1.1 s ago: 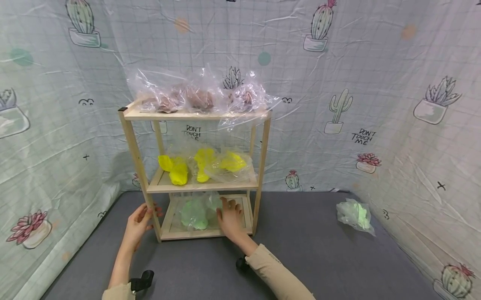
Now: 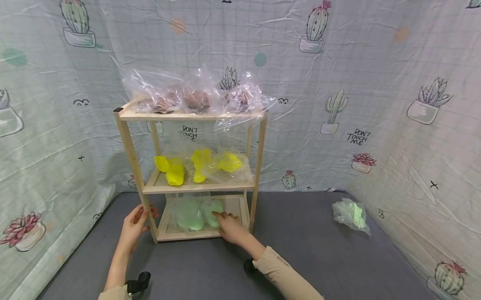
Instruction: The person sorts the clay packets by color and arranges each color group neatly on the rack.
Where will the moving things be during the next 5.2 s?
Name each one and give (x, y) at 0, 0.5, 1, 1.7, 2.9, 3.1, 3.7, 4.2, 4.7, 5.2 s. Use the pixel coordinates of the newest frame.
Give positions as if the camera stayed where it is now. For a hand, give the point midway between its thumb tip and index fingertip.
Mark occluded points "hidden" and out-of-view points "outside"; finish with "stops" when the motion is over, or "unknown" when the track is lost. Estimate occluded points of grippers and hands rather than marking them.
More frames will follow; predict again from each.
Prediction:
right hand: (213, 221) (213, 220) (224, 229) (264, 235) (347, 214) (353, 217) (352, 222) (351, 225) stops

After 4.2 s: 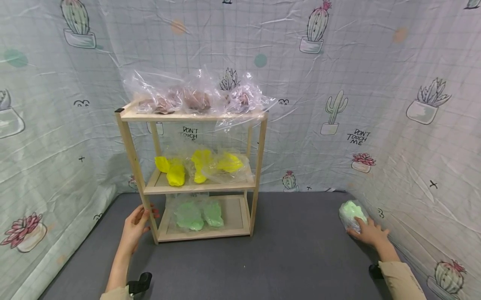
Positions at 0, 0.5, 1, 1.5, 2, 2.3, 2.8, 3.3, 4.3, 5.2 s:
green clay packet in clear bag: (352, 214) (351, 215) (351, 217) (346, 219) (337, 220) (329, 221) (317, 225) (303, 229) (259, 246) (223, 224)
right hand: (352, 225) (351, 226) (350, 227) (348, 228) (338, 229) (331, 231) (319, 236) (303, 241) (262, 260) (222, 233)

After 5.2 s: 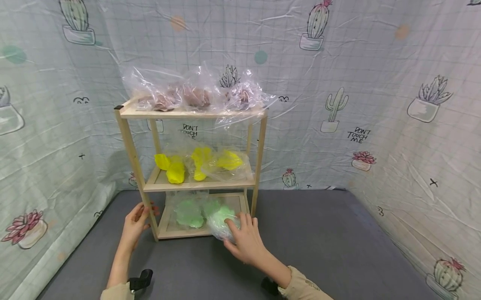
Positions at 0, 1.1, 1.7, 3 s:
green clay packet in clear bag: (222, 222) (230, 203) stops
right hand: (222, 231) (222, 210) (223, 214) (229, 223)

